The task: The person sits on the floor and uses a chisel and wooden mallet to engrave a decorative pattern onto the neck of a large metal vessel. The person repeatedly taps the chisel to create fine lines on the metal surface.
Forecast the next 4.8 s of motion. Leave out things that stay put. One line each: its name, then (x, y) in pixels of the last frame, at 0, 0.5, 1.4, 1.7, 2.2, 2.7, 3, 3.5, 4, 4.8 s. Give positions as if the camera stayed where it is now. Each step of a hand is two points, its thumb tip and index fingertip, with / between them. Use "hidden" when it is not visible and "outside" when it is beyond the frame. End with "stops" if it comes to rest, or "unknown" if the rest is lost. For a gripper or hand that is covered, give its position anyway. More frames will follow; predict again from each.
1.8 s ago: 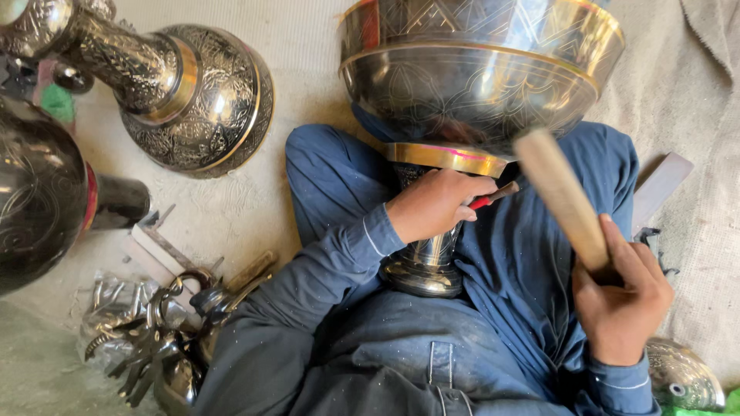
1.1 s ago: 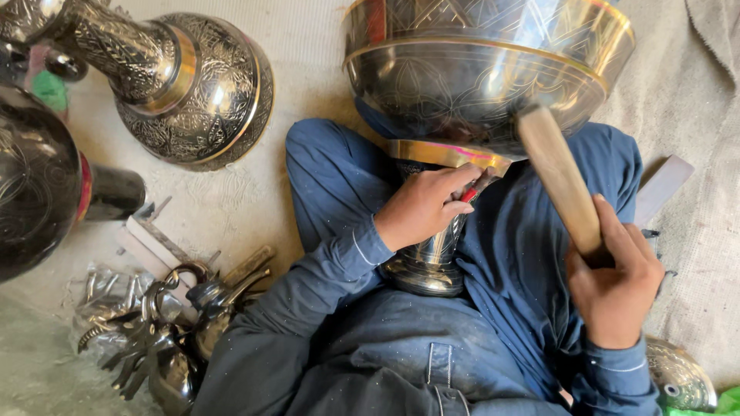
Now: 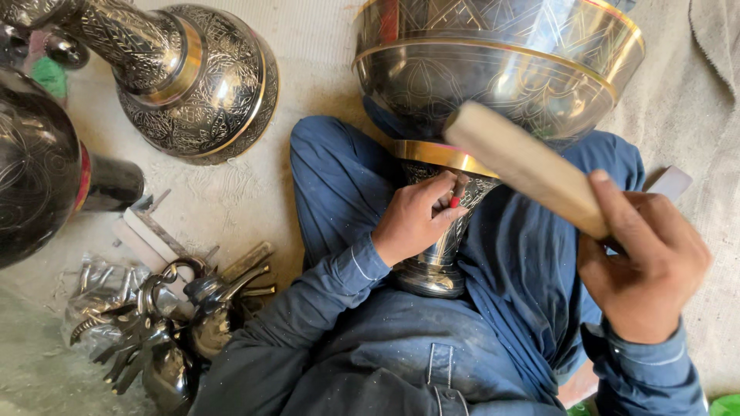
red-handled metal chisel: (457, 196) (455, 196) (462, 197) (454, 200) (496, 206) (497, 212) (494, 209) (486, 204) (471, 201) (459, 198)
wooden stick mallet: (555, 185) (561, 201) (563, 200) (555, 189) (610, 209) (569, 225) (579, 212) (567, 213) (566, 201) (555, 191)
left hand: (465, 211)/(461, 185) (460, 210)/(457, 175) (466, 211)/(466, 182) (462, 212)/(454, 190) (484, 224)/(502, 197) (479, 231)/(498, 205) (478, 230)/(499, 203) (480, 220)/(500, 187) (470, 217)/(476, 181) (462, 215)/(458, 179)
right hand: (591, 227)/(589, 173) (600, 233)/(585, 184) (592, 220)/(573, 186) (596, 225)/(578, 177) (595, 261)/(630, 229) (581, 269)/(599, 229) (574, 259)/(600, 222) (581, 262)/(590, 208) (610, 238)/(590, 193) (593, 223)/(587, 181)

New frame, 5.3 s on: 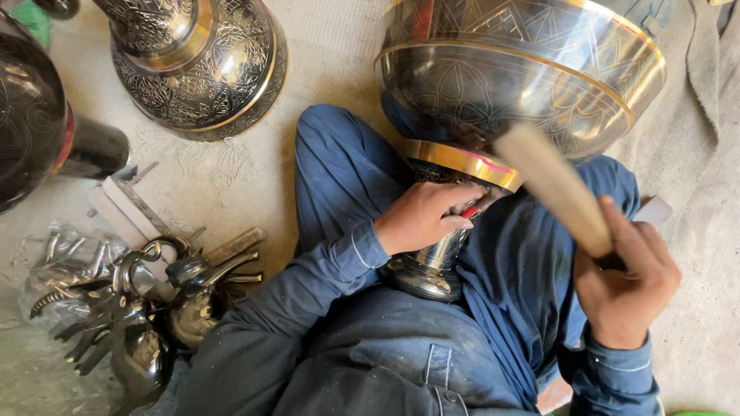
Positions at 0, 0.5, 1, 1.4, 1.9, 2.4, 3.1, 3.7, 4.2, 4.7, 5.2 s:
red-handled metal chisel: (476, 208) (455, 204) (492, 222) (494, 230) (484, 227) (478, 215) (455, 210) (470, 215) (450, 210) (470, 221) (486, 239)
wooden stick mallet: (569, 203) (560, 192) (611, 235) (608, 249) (552, 245) (561, 233) (551, 212) (595, 187) (542, 186) (555, 237) (561, 252)
left hand: (469, 225)/(481, 192) (460, 223)/(457, 193) (475, 241)/(501, 212) (472, 247)/(494, 226) (469, 245)/(491, 221) (469, 235)/(485, 208) (458, 226)/(455, 205) (463, 231)/(477, 197) (454, 230)/(452, 200) (464, 241)/(481, 212) (465, 259)/(492, 237)
right hand: (589, 240)/(612, 200) (597, 235)/(592, 181) (578, 282)/(616, 253) (571, 288)/(611, 266) (568, 296)/(581, 253) (586, 279)/(596, 237) (591, 241)/(570, 200) (584, 240)/(620, 198) (578, 239)/(578, 188) (600, 278)/(582, 233) (573, 290)/(593, 265)

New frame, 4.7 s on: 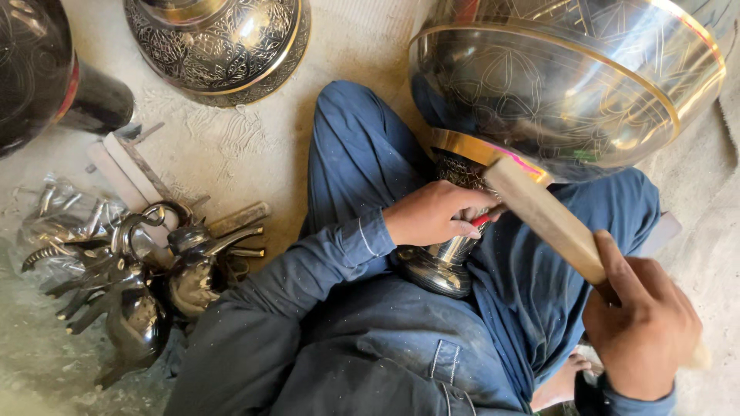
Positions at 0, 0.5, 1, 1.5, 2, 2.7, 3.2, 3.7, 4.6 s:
red-handled metal chisel: (486, 217) (501, 237) (490, 234) (476, 213) (466, 210) (450, 165) (518, 199) (521, 216) (512, 197)
wooden stick mallet: (573, 243) (573, 258) (626, 264) (625, 225) (602, 211) (650, 311) (623, 270) (599, 260) (569, 245)
left hand: (477, 237)/(499, 210) (476, 256)/(508, 237) (470, 253)/(486, 235) (468, 232)/(485, 196) (464, 230)/(472, 197) (462, 186)/(455, 164) (500, 217)/(533, 183) (492, 228)/(533, 213) (495, 217)/(524, 187)
right hand: (613, 288)/(603, 242) (580, 296)/(605, 274) (577, 294)/(606, 276) (581, 272)/(627, 244) (602, 245)/(641, 206) (542, 277)/(568, 253) (523, 311)/(540, 295) (548, 306)/(557, 297) (549, 307)/(573, 281)

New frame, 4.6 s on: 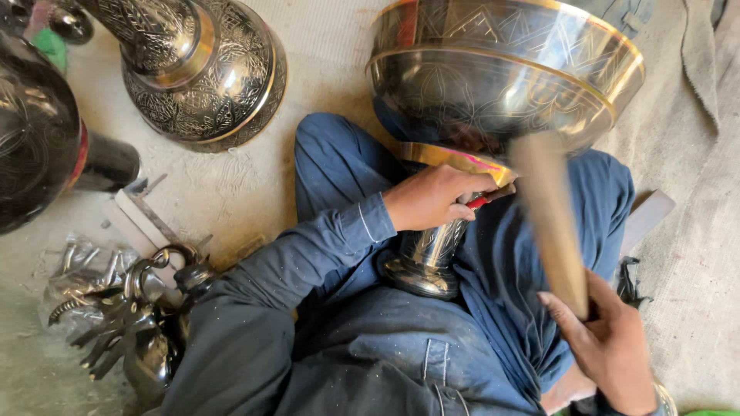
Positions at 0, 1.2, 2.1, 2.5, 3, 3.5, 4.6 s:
red-handled metal chisel: (488, 198) (502, 210) (498, 234) (496, 207) (503, 222) (501, 236) (479, 205)
wooden stick mallet: (555, 237) (588, 248) (592, 264) (562, 257) (563, 255) (596, 272) (577, 220)
left hand: (475, 219)/(496, 186) (479, 229)/(507, 205) (470, 242)/(499, 236) (475, 229)/(507, 197) (480, 237)/(514, 218) (474, 246)/(504, 241) (467, 227)/(486, 195)
right hand: (545, 302)/(566, 272) (571, 295)/(575, 275) (555, 304)/(563, 290) (525, 307)/(557, 276) (540, 315)/(574, 270) (543, 312)/(596, 289) (570, 286)/(604, 230)

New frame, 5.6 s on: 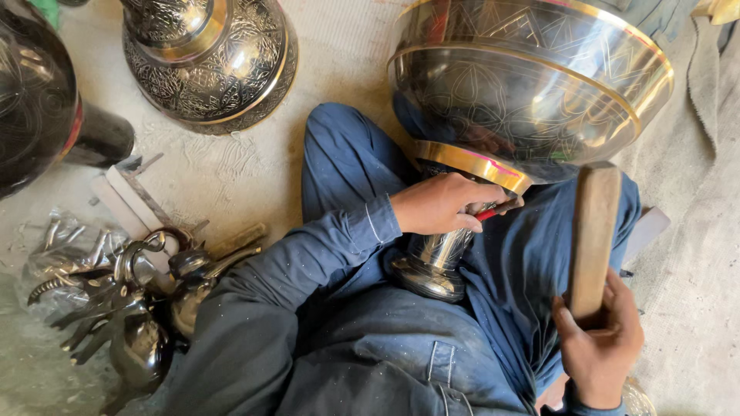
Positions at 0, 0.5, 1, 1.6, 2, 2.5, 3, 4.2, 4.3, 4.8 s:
red-handled metal chisel: (496, 210) (505, 231) (504, 240) (494, 217) (504, 230) (502, 244) (493, 224) (482, 218) (484, 214) (494, 226)
wooden stick mallet: (592, 248) (583, 277) (603, 301) (572, 277) (602, 283) (560, 295) (588, 265) (555, 229) (556, 233) (607, 260)
left hand: (478, 233)/(505, 201) (481, 247)/(516, 228) (477, 252)/(505, 243) (475, 238)/(498, 212) (478, 246)/(510, 228) (475, 255)/(501, 248) (470, 242)/(492, 224) (470, 241)/(484, 221) (472, 238)/(486, 209) (474, 245)/(501, 221)
right hand: (558, 299)/(602, 264) (559, 318)/(600, 288) (562, 331)/(607, 309) (548, 319)/(598, 284) (571, 322)/(616, 295) (554, 336)/(581, 304) (582, 307)/(616, 277) (577, 288)/(586, 236) (584, 289)/(589, 234) (579, 301)/(615, 272)

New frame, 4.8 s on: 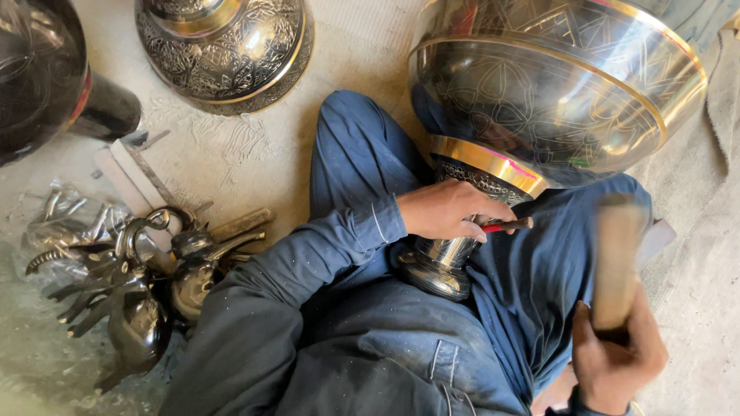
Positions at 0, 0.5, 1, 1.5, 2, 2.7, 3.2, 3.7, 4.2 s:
red-handled metal chisel: (503, 226) (504, 236) (499, 238) (500, 235) (498, 229) (451, 127) (394, 4) outside (474, 30)
wooden stick mallet: (614, 268) (596, 288) (590, 289) (599, 285) (594, 278) (605, 254) (580, 234) (581, 232) (573, 229)
large engraved metal vessel with wide bowl: (523, 117) (523, 117) (523, 117) (523, 117) (523, 117) (523, 117) (520, 132) stops
left hand: (481, 245)/(511, 222) (479, 252)/(512, 236) (472, 254)/(505, 241) (475, 250)/(506, 233) (471, 248)/(495, 234) (462, 152)/(464, 132) outside outside (474, 49)/(471, 33)
right hand: (582, 307)/(621, 280) (574, 319)/(597, 297) (568, 319)/(603, 300) (569, 319)/(596, 294) (573, 318)/(611, 292) (557, 295)/(595, 268) (522, 249)/(539, 226) (532, 241)/(546, 222) (535, 238)/(547, 213)

